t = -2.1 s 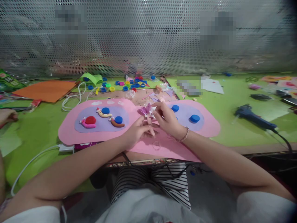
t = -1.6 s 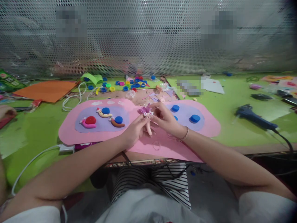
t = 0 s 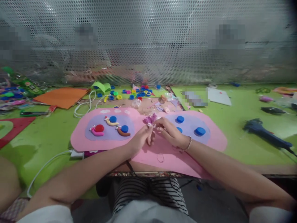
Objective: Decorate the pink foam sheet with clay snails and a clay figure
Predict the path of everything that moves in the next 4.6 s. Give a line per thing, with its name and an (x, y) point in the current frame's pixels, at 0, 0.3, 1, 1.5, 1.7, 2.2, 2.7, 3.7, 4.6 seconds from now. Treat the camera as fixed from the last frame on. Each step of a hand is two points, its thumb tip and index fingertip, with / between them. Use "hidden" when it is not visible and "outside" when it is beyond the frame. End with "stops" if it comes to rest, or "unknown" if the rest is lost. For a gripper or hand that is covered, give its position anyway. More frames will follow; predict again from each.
left hand: (151, 126)/(152, 136) (152, 128)/(154, 135) (152, 127)/(154, 130) stops
right hand: (160, 128)/(154, 125) (162, 123)/(156, 121) (155, 129)/(151, 125) (155, 129)/(152, 125) (156, 129)/(151, 125) (157, 132)/(151, 124) (156, 134)/(149, 126) (153, 137)/(148, 123) (155, 135)/(149, 123)

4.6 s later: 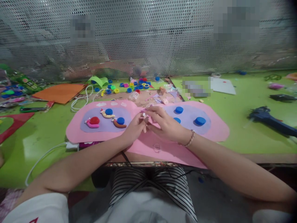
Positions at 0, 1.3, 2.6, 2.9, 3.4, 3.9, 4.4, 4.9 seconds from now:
peach clay figure with eyes: (144, 122) (145, 119) (150, 121) (150, 122) (150, 123) (150, 123) (145, 124) (138, 128)
left hand: (150, 117)/(149, 120) (151, 121)/(143, 121) (150, 120)/(151, 124) (149, 118)/(151, 126) (149, 118)/(148, 130) (148, 118)/(144, 132) (145, 116)/(146, 125) (133, 109)/(138, 132)
right hand: (150, 125)/(144, 112) (153, 121)/(150, 118) (151, 125)/(146, 117) (152, 128)/(145, 115) (151, 128)/(144, 118) (151, 128)/(144, 118) (151, 127)/(145, 115) (150, 126)/(145, 118)

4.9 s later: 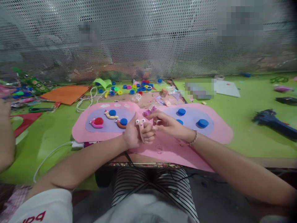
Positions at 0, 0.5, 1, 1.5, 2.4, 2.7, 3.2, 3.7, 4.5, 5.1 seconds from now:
peach clay figure with eyes: (142, 129) (143, 129) (139, 128) (136, 125) (141, 123) (146, 119) (146, 119) (148, 121) (153, 125) (156, 129)
left hand: (137, 111)/(141, 132) (140, 112)/(146, 132) (134, 112)/(141, 131) (128, 111)/(136, 126) (129, 110)/(146, 122) (147, 117)/(146, 119) (150, 119)/(148, 121) (151, 121)/(149, 123) (156, 127)/(155, 128) (160, 131)/(157, 130)
right hand: (153, 127)/(148, 119) (152, 131)/(146, 119) (152, 128)/(147, 119) (148, 139)/(147, 137) (145, 135)/(148, 139) (148, 129)/(153, 134) (161, 112)/(156, 105) (160, 111)/(157, 102) (158, 118)/(153, 117) (152, 128)/(145, 121)

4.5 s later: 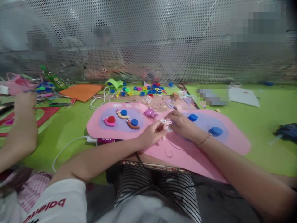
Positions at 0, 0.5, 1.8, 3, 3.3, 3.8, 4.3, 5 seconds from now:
peach clay figure with eyes: (166, 128) (168, 132) (160, 131) (158, 138) stops
brown clay in plastic wrap: (175, 97) (175, 97) (176, 95) (157, 120) (159, 120) (159, 119) (160, 119) (157, 121)
left hand: (168, 131)/(165, 131) (171, 135)/(168, 133) (162, 134)/(158, 129) (160, 120)/(159, 118) (162, 120)/(162, 116) (160, 118)/(158, 117) (160, 118)/(160, 118) (161, 119)/(160, 120)
right hand: (169, 122)/(164, 120) (161, 131)/(155, 124) (174, 96)/(175, 99) (164, 124)/(161, 122) (169, 120)/(168, 122) (181, 111)/(177, 112) (171, 116)/(170, 116) (167, 124)/(163, 126)

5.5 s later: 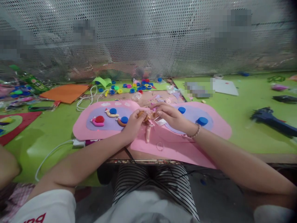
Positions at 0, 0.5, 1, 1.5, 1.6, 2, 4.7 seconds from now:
peach clay figure with eyes: (148, 133) (148, 133) (148, 133) (150, 131) (152, 128) (153, 118) (177, 125)
pink foam sheet with snails: (145, 123) (145, 123) (145, 123) (145, 123) (145, 123) (145, 123) (179, 127)
brown clay in plastic wrap: (147, 116) (147, 116) (143, 113) (164, 106) (189, 108) stops
left hand: (148, 112)/(147, 114) (152, 116)/(151, 116) (146, 111)/(146, 111) (155, 128)/(152, 118) (154, 132)/(154, 124) (153, 130)/(158, 125) (119, 139)/(110, 125)
right hand: (159, 112)/(156, 118) (156, 114)/(153, 119) (166, 108)/(162, 113) (173, 92)/(170, 97) (169, 94)/(169, 100) (158, 112)/(156, 112) unknown

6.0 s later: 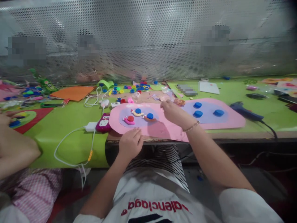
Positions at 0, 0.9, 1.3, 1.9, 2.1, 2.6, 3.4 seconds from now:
left hand: (142, 137)/(143, 131) (138, 114)/(140, 113) (131, 104)/(130, 104) (131, 109)/(135, 109) (132, 110)/(135, 110) (137, 114)/(137, 112) (140, 115)/(139, 112)
right hand: (163, 112)/(157, 113) (141, 116)/(141, 115) (147, 107)/(145, 106) (146, 110)/(145, 109) (145, 109)/(148, 111) (143, 114)/(143, 114) (142, 110)/(137, 114)

